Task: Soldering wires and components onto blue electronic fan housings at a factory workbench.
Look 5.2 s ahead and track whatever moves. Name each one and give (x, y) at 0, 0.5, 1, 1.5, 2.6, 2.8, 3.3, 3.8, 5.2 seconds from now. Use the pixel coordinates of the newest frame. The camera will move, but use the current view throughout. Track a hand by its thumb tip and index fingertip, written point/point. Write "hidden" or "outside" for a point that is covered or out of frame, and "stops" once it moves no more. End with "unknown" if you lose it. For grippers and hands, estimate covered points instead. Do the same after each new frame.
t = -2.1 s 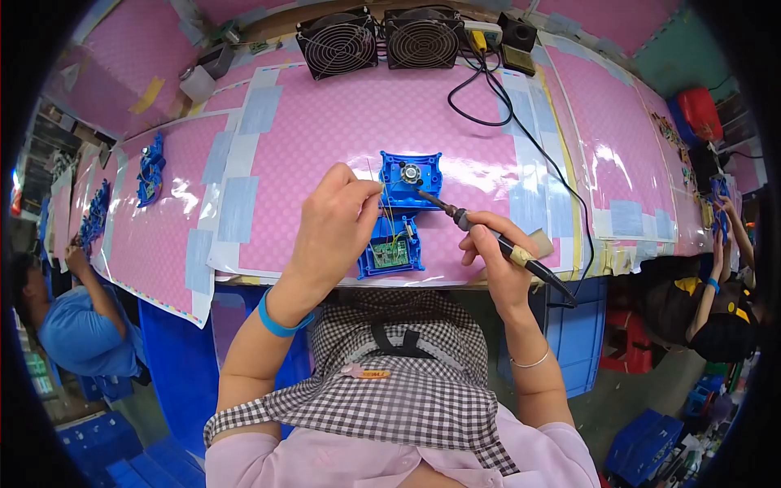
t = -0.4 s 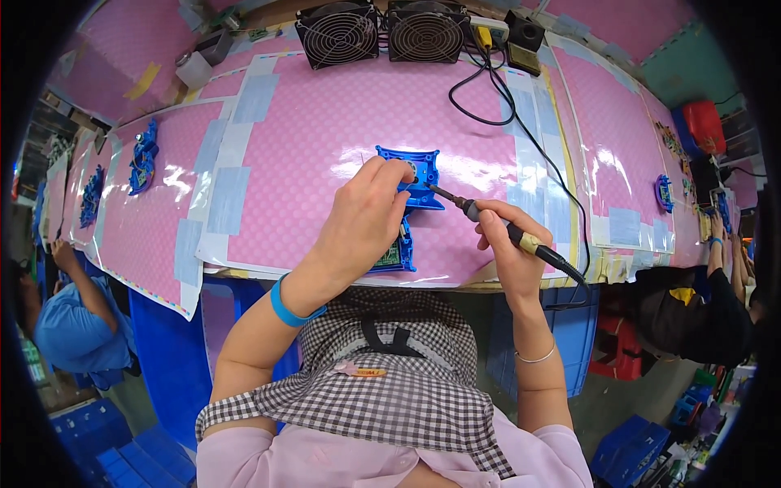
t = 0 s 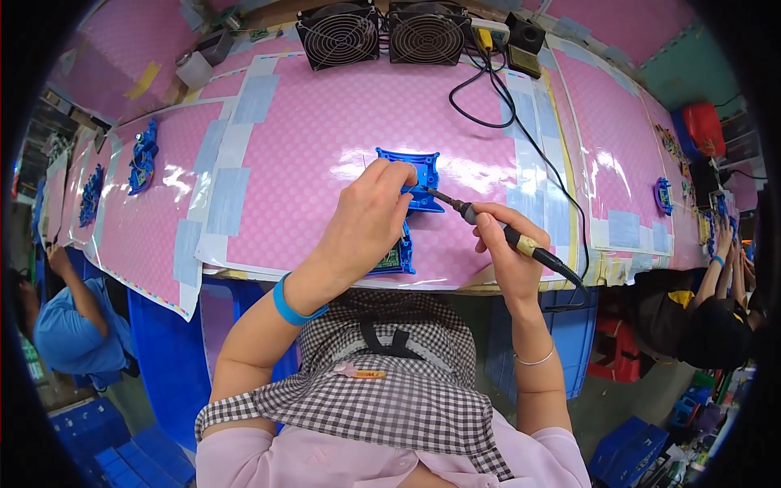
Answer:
soldering iron: (495, 227) (508, 225) (495, 227) (499, 228) (519, 228) (520, 227) (524, 231) (514, 246) (502, 230)
left hand: (404, 196)/(408, 181) (390, 191)/(379, 185) (409, 196)/(405, 188) (410, 194)/(408, 193) (410, 195)/(407, 195) (411, 194)/(408, 194) (348, 162)/(351, 188) (329, 177)/(335, 220) (410, 193)/(408, 192)
right hand: (482, 217)/(477, 205) (498, 218)/(494, 205) (481, 219)/(480, 206) (487, 217)/(485, 204) (515, 224)/(515, 208) (514, 225)/(514, 208) (519, 231)/(520, 212) (501, 239)/(504, 224) (488, 218)/(488, 206)

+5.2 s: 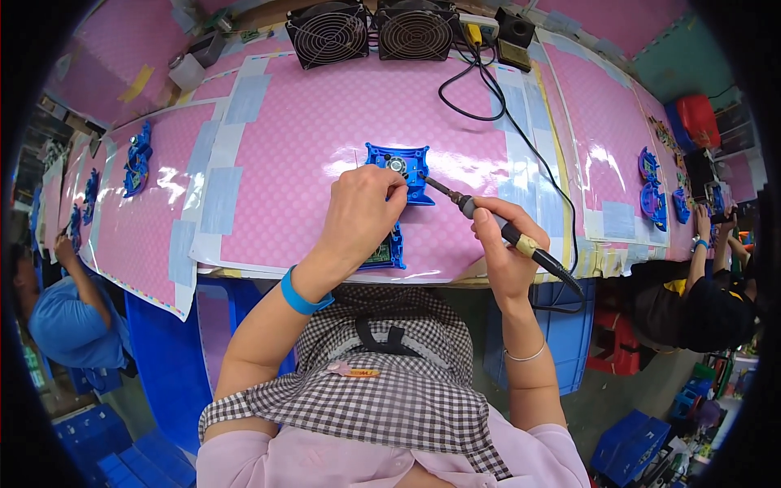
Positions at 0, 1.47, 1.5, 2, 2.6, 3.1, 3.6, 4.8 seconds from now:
soldering iron: (493, 222) (495, 225) (495, 226) (503, 216) (475, 222) (466, 218) (497, 222) (548, 217)
blue housing half with round speaker: (399, 172) (399, 172) (399, 172) (399, 172) (399, 172) (399, 172) (399, 172) (167, 147)
blue housing half with circuit board: (384, 248) (384, 248) (384, 248) (384, 248) (384, 248) (384, 248) (384, 248) (141, 206)
left hand: (401, 187)/(399, 187) (402, 187)/(400, 186) (402, 186)/(400, 186) (348, 187)/(342, 177) (381, 186)/(379, 176) (380, 189)/(380, 179) (380, 187)/(381, 179) (182, 160)/(177, 160)
right hand: (479, 210)/(478, 198) (483, 216)/(484, 203) (483, 216)/(485, 203) (491, 223)/(497, 205) (461, 215)/(461, 200) (451, 210)/(452, 195) (487, 216)/(486, 199) (556, 230)/(544, 210)

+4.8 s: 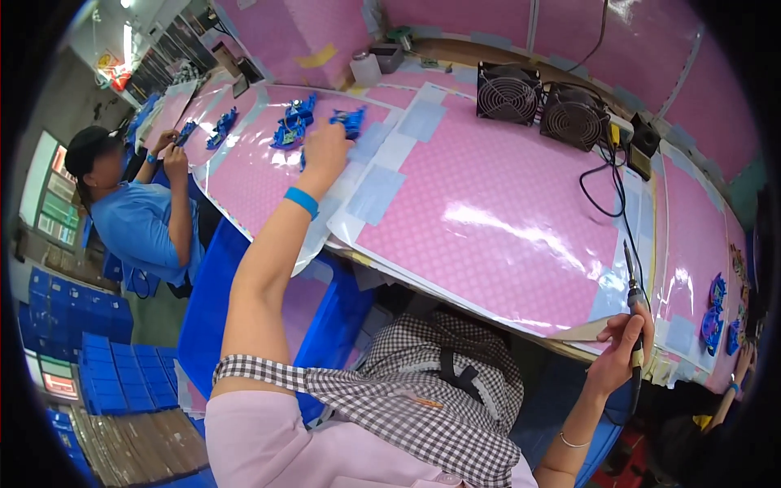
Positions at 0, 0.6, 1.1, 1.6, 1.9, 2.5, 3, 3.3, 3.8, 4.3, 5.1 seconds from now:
soldering iron: (636, 311) (625, 312) (675, 319) (687, 310) (677, 295) (714, 277) (663, 244) (583, 281) (566, 233) (588, 254) (594, 315)
blue housing half with circuit board: (307, 156) (333, 145) stops
blue housing half with round speaker: (711, 329) (711, 329) (711, 329) (674, 296) (679, 277) (555, 259) (548, 213) (548, 213) (539, 209) (566, 221) (541, 240)
blue housing half with circuit board: (716, 293) (716, 293) (716, 293) (716, 293) (716, 293) (710, 272) (658, 230) (560, 276) (511, 266) (503, 275) (538, 282)
left hand: (357, 140)/(351, 138) (497, 258)/(512, 268) (345, 73)/(378, 35) (409, 73)/(419, 75) (609, 238)/(604, 237) (515, 217)/(507, 218) (488, 208)/(487, 211) (476, 252)/(475, 277) (482, 283)/(487, 260) (479, 278)/(457, 280) (509, 239)/(514, 236)
right hand: (639, 323)/(635, 305) (613, 305)/(614, 295) (661, 311)/(669, 306) (673, 304)/(687, 304) (654, 281)/(670, 284) (700, 273)/(716, 274) (637, 249)/(659, 244) (548, 281)/(573, 288) (547, 242)/(560, 241) (571, 259)/(575, 261) (588, 309)/(590, 297)

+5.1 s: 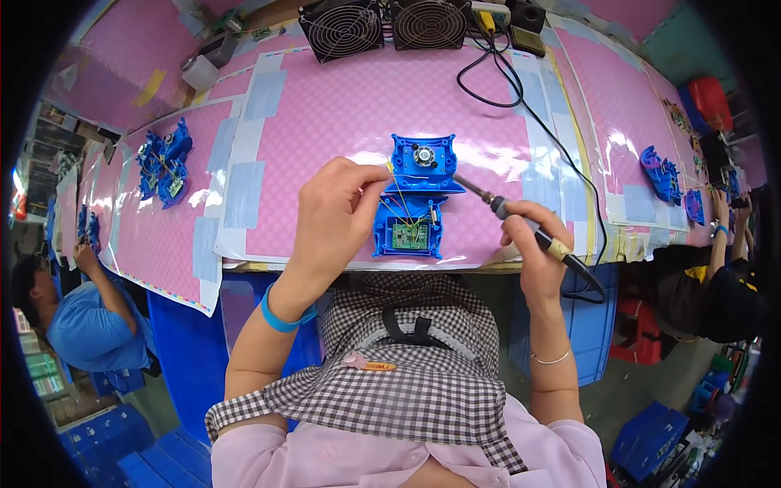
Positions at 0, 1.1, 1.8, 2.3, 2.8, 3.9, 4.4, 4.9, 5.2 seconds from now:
soldering iron: (521, 222) (495, 213) (504, 211) (511, 210) (511, 210) (519, 205) (510, 208) (496, 204) (510, 205)
left hand: (379, 183)/(383, 177) (395, 173)/(398, 165) (416, 178)/(422, 166) (423, 180)/(427, 173) (424, 175)/(430, 164) (401, 177)/(380, 172) (406, 167)/(403, 166) (411, 174)/(407, 169) (412, 177)/(406, 168)
right hand: (512, 219)/(508, 203) (479, 210)/(480, 193) unknown

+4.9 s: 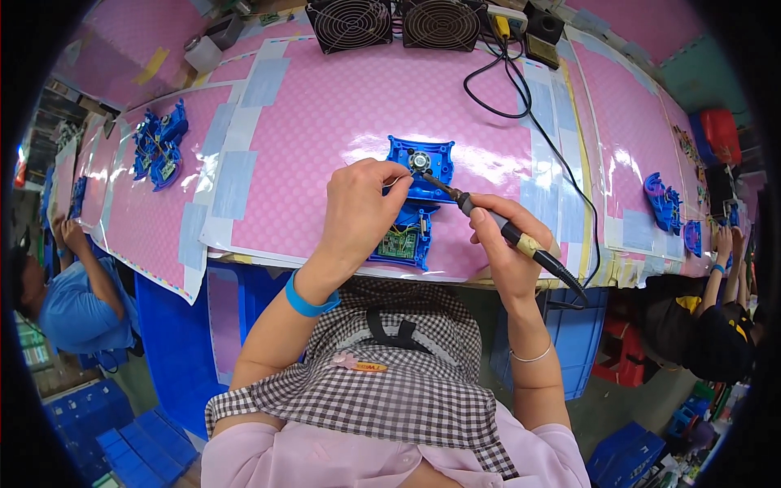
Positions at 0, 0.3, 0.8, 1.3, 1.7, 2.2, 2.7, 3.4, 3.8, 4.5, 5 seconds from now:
soldering iron: (491, 220) (505, 221) (526, 227) (538, 225) (526, 229) (504, 223) (507, 224) (536, 228) (565, 231) (650, 219) (612, 199)
blue housing half with round speaker: (420, 168) (420, 168) (420, 168) (420, 168) (420, 168) (420, 168) (420, 168) (420, 168) (420, 168) (310, 133) (180, 128)
blue housing half with circuit board: (402, 238) (402, 238) (402, 238) (407, 237) (409, 244) (409, 244) (409, 244) (409, 244) (409, 244) (292, 204) (173, 166)
blue housing half with round speaker: hidden hidden hidden hidden hidden hidden hidden (617, 172) (617, 172) (622, 172) (607, 160)
left hand: (405, 179)/(402, 173) (406, 181)/(401, 172) (407, 177)/(404, 172) (409, 218)/(408, 206) (409, 211)/(404, 196) (421, 186)/(419, 176) (423, 187)/(422, 178) (421, 188)/(422, 180) (423, 186)/(420, 179) (291, 161)/(289, 148) (166, 152)/(177, 185)
right hand: (476, 211)/(476, 195) (492, 215)/(491, 198) (517, 219)/(516, 204) (532, 219)/(531, 201) (516, 219)/(514, 202) (492, 213)/(492, 199) (496, 215)/(495, 199) (527, 224)/(529, 205) (560, 233)/(564, 213) (637, 199)/(643, 195) (606, 191)/(608, 181)

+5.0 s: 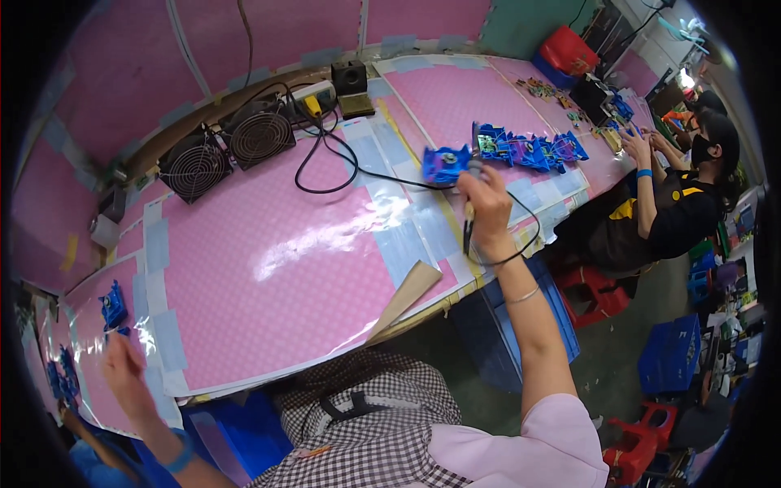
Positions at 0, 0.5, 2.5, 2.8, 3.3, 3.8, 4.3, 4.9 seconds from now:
soldering iron: (471, 193) (485, 156) (366, 293) (361, 292) (358, 296) (361, 295) (377, 281) (375, 283)
blue housing half with round speaker: (447, 165) (335, 270) (287, 273) stops
blue housing half with circuit board: (492, 143) (491, 140) (292, 334) stops
left hand: (111, 332)/(129, 355) (345, 289)/(328, 278) (268, 295)/(262, 280) (273, 291)/(266, 278) (272, 289)/(267, 276) (275, 286)/(272, 276) (290, 278)/(292, 278) (277, 280)/(275, 274)
right hand: (462, 190)/(458, 180) (465, 155)/(475, 152) (355, 292)/(347, 285) (348, 291)/(339, 282) (346, 298)/(339, 282) (349, 295)/(342, 279) (363, 279)/(358, 267) (363, 280)/(357, 268)

